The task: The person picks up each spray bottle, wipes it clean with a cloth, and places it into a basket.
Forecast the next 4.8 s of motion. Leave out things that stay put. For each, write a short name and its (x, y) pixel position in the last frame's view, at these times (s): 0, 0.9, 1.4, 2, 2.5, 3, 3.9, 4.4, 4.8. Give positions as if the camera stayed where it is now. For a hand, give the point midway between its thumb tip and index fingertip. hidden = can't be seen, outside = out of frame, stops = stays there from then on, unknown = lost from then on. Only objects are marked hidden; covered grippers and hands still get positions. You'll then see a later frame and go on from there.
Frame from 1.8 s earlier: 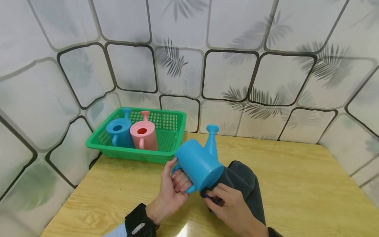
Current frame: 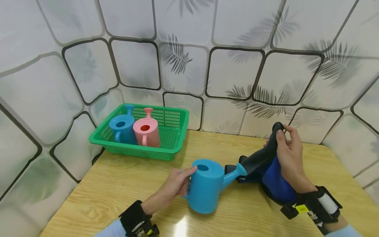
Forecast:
light blue watering can: (207, 186) (211, 188) (216, 180) (213, 177) (212, 179) (216, 184) stops
dark gray and blue cloth: (269, 170) (241, 176) (249, 173) (244, 170) (242, 170) (245, 180) (242, 173) stops
left hand: (188, 177) (196, 184) (200, 182) (197, 180) (196, 181) stops
right hand: (276, 127) (225, 164) (222, 177) (218, 196) (219, 193) (225, 173) (227, 188) (227, 202) (229, 202)

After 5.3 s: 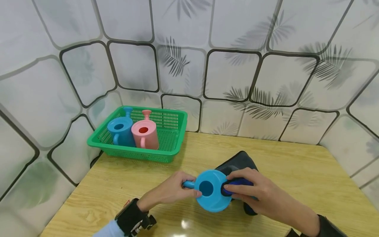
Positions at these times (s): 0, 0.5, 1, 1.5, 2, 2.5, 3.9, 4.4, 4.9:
light blue watering can: (213, 190) (215, 195) (221, 203) (218, 199) (213, 190) (213, 189) (218, 193) (214, 190) (213, 188)
dark gray and blue cloth: (240, 176) (243, 178) (244, 183) (242, 176) (243, 178) (243, 178) (250, 190) (243, 180) (243, 179)
left hand: (198, 194) (194, 204) (202, 219) (202, 216) (199, 208) (198, 209) (201, 211) (198, 208) (197, 207)
right hand: (229, 194) (233, 182) (225, 176) (216, 193) (217, 211) (217, 208) (226, 178) (224, 201) (227, 209)

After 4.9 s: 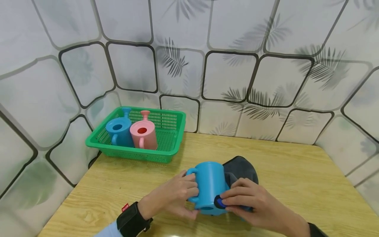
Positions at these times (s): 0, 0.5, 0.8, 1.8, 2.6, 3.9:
light blue watering can: (211, 188) (212, 189) (214, 191) (217, 190) (215, 189) (218, 193)
dark gray and blue cloth: (241, 178) (242, 178) (242, 178) (248, 187) (242, 179) (249, 187)
right hand: (226, 207) (227, 203) (227, 197) (231, 174) (228, 202) (235, 177)

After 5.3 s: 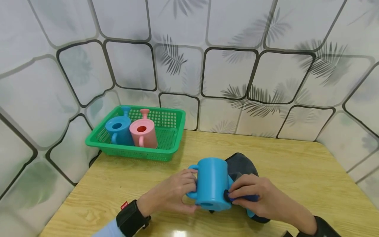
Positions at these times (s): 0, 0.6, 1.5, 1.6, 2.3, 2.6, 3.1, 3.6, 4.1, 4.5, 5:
light blue watering can: (213, 184) (213, 184) (215, 188) (215, 188) (211, 185) (210, 184) (208, 182) (214, 190) (216, 196) (208, 180) (174, 126)
dark gray and blue cloth: (244, 181) (243, 181) (250, 189) (250, 188) (245, 184) (244, 183) (244, 184) (244, 183) (243, 182) (243, 186) (240, 187)
left hand: (196, 201) (195, 201) (195, 206) (195, 206) (192, 204) (191, 202) (190, 201) (195, 209) (197, 213) (191, 197) (167, 149)
right hand: (232, 202) (231, 203) (237, 172) (238, 171) (240, 189) (246, 199) (250, 202) (242, 206) (240, 204) (245, 211) (250, 211)

